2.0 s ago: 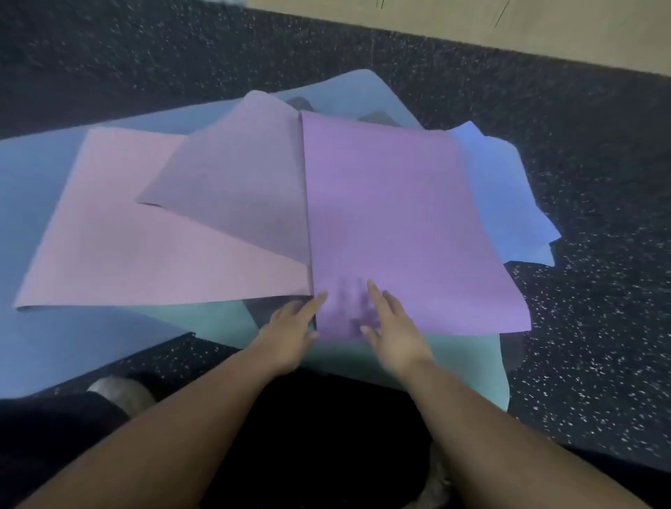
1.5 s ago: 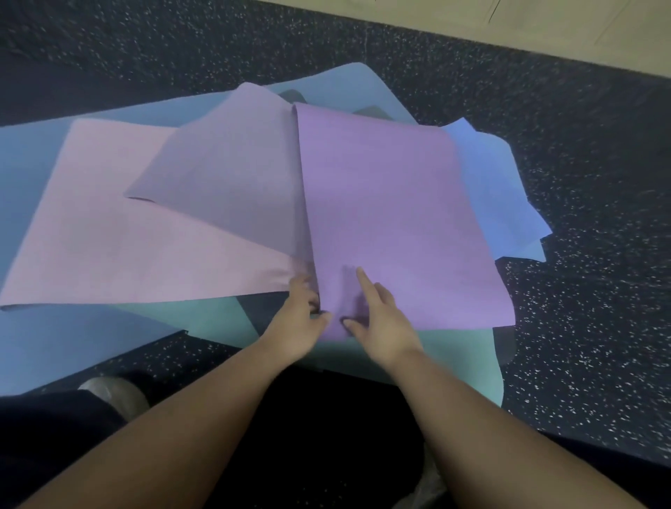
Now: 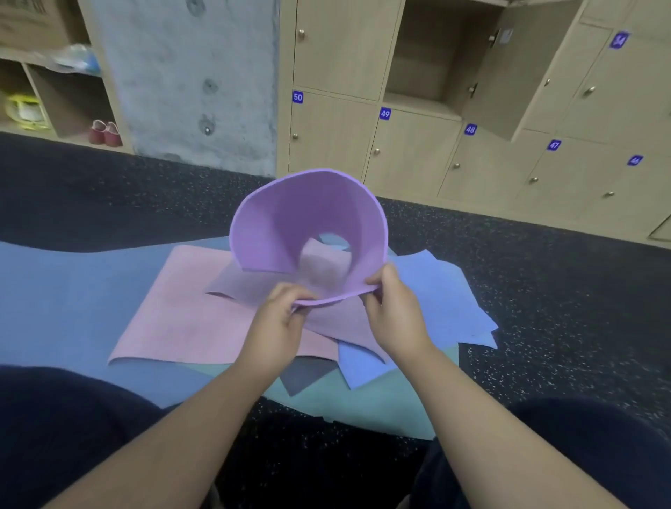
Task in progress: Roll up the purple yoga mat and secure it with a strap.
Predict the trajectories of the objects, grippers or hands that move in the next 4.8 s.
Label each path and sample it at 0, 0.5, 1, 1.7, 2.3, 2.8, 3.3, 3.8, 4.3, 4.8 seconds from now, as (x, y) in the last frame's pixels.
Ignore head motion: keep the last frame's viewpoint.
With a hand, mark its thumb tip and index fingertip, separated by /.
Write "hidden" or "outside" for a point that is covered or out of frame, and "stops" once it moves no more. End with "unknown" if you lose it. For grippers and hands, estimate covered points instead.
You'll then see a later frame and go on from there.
purple yoga mat: (309, 218) (255, 272) (281, 295) (311, 291) (308, 298) (309, 270) (320, 283) (321, 288) (318, 300) (317, 309)
left hand: (303, 306)/(321, 303) (285, 325)/(293, 315) (279, 336)/(306, 311) (321, 303)/(326, 300) (291, 342)/(295, 338) (306, 297)/(319, 290) (320, 317)/(329, 318) (296, 342)/(310, 322) (306, 383)/(303, 346) (306, 378)/(323, 354)
right hand: (364, 288)/(369, 286) (318, 328)/(323, 281) (357, 342)/(348, 336) (356, 343)/(364, 338) (358, 360)/(363, 334) (372, 296)/(358, 279) (378, 334)/(360, 314) (366, 336)/(354, 323) (362, 360)/(359, 352) (341, 388)/(342, 364)

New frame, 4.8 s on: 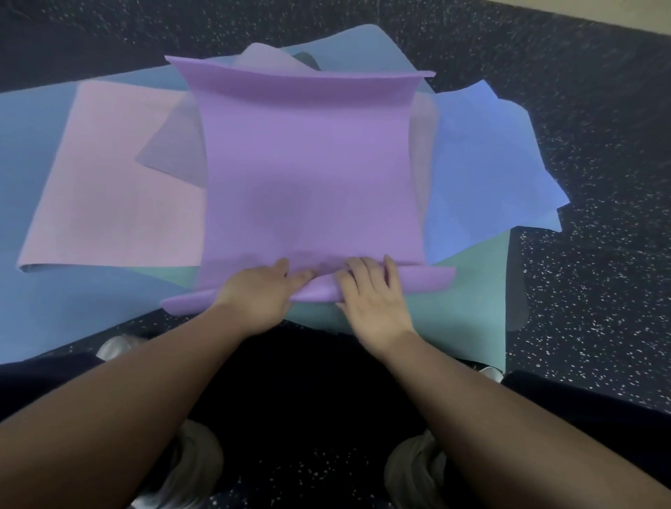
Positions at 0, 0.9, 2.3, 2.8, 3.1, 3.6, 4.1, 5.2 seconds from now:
purple yoga mat: (309, 189) (307, 192) (305, 200) (303, 193) (304, 190) (305, 186) (305, 179) (305, 175)
left hand: (298, 291)/(321, 257) (294, 292)/(277, 275) (258, 321)/(277, 297) (268, 298)/(276, 283) (272, 296)/(292, 274) (288, 298)/(297, 251) (301, 260)/(305, 220) (276, 233)/(311, 202)
right hand: (347, 301)/(349, 272) (350, 299)/(359, 282) (339, 329)/(350, 308) (347, 283)/(339, 274) (347, 268)/(339, 250) (333, 274)/(332, 265) (319, 277)/(333, 229) (349, 237)/(331, 204)

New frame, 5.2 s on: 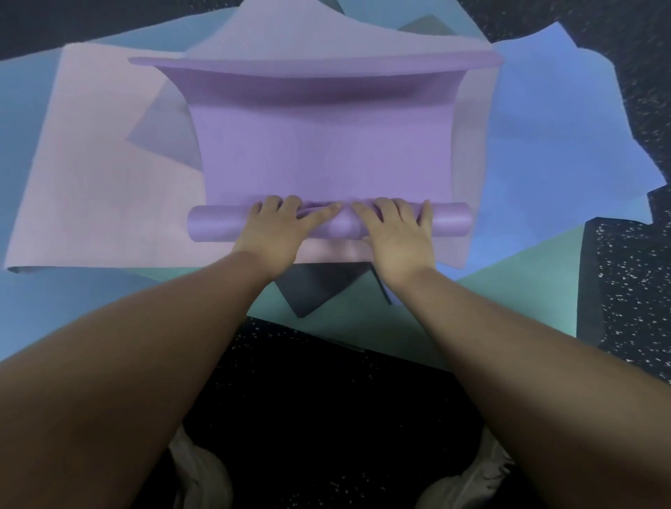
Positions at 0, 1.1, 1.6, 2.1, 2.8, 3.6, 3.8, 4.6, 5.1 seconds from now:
purple yoga mat: (327, 157) (339, 266) (340, 265) (339, 245) (342, 232) (346, 220) (347, 219) (348, 213) (343, 220)
left hand: (291, 230)/(335, 192) (305, 366)/(322, 315) (333, 324)/(350, 272) (342, 283)/(352, 246) (328, 279)/(340, 253) (318, 291)/(324, 244) (319, 294)/(322, 238) (322, 278)/(322, 229) (294, 248)/(293, 173)
right hand: (381, 236)/(359, 193) (377, 307)/(372, 273) (380, 295)/(384, 264) (405, 241)/(414, 175) (408, 242)/(401, 190) (399, 253)/(391, 207) (397, 250)/(395, 196) (390, 235)/(384, 189) (359, 257)/(380, 209)

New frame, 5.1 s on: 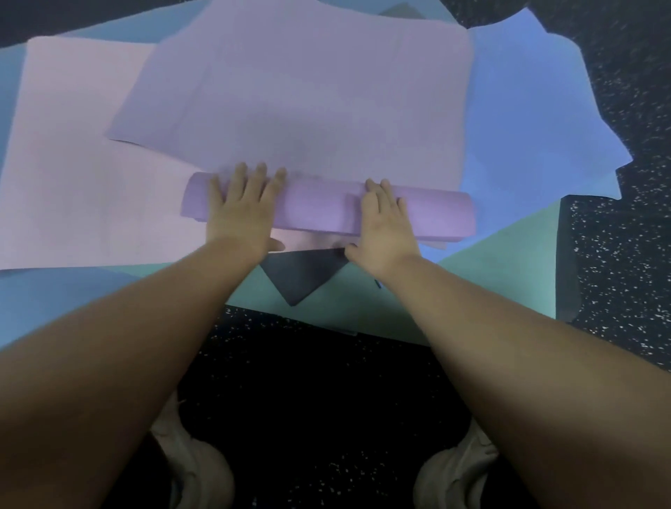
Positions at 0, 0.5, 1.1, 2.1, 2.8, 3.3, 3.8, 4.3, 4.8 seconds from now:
purple yoga mat: (329, 207) (333, 209) (414, 289) (374, 286) hidden hidden hidden hidden hidden
left hand: (281, 238)/(277, 162) (262, 234)/(277, 179) (282, 340)/(290, 278) (276, 363)/(245, 289) unknown
right hand: (347, 243)/(365, 194) (332, 244)/(321, 186) (391, 306)/(378, 257) (360, 317)/(378, 243) (251, 460)/(309, 174) unknown

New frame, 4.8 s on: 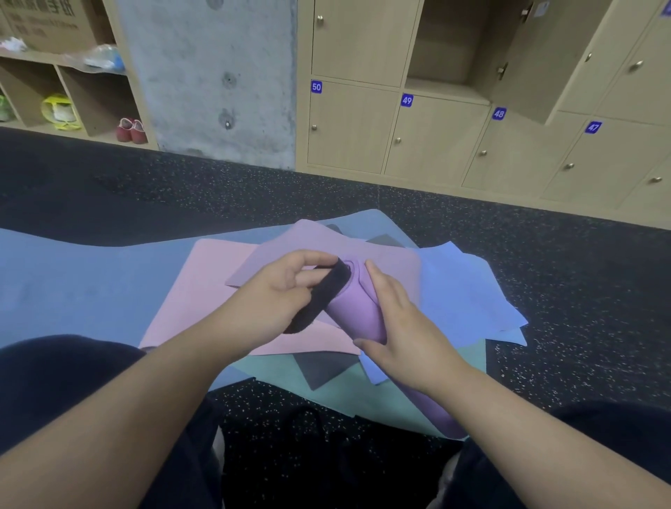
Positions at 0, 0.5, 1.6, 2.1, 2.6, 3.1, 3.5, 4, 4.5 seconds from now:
purple yoga mat: (377, 338) (374, 340) (354, 317) (354, 332) (335, 311) (338, 318) (342, 317) (329, 308) (324, 307)
black elastic strap: (320, 296) (329, 288) (362, 308) (346, 297) (327, 304) (344, 302) (345, 281) (313, 258) (307, 275)
left hand: (307, 295)/(336, 263) (329, 306)/(314, 236) (353, 316)/(326, 239) (340, 285)/(301, 226) (315, 269)/(283, 212) (339, 286)/(299, 242) (339, 275)/(301, 248) (300, 259)/(278, 212) (306, 275)/(303, 273)
right hand: (353, 338)/(372, 259) (349, 342)/(362, 261) (340, 335)/(350, 277) (354, 308)/(372, 265) (354, 321)/(354, 269) (330, 338)/(354, 278) (331, 326)/(362, 277) (329, 348)/(356, 293) (323, 344)/(340, 278)

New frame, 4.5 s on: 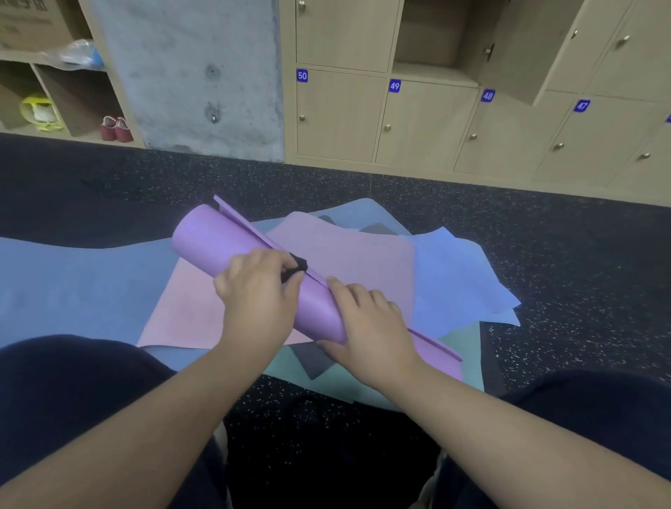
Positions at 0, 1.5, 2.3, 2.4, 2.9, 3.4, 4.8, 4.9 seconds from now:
purple yoga mat: (315, 297) (339, 315) (390, 259) (424, 233) (626, 264) (628, 385) outside outside
black elastic strap: (296, 267) (313, 319) (364, 255) (394, 233) (567, 252) (598, 373) (651, 411) (651, 411)
left hand: (294, 266)/(292, 264) (319, 284)/(311, 270) (352, 291)/(365, 229) (374, 271)/(391, 207) (576, 260)/(574, 212) (596, 329)/(599, 307) (614, 304)/(601, 270) (594, 282)/(579, 249)
right hand: (315, 333)/(329, 268) (366, 325)/(347, 291) (417, 303)/(398, 236) (456, 283)/(433, 211) (557, 318)/(587, 264) (566, 425)/(609, 406) (575, 392)/(606, 359) (576, 353)/(597, 330)

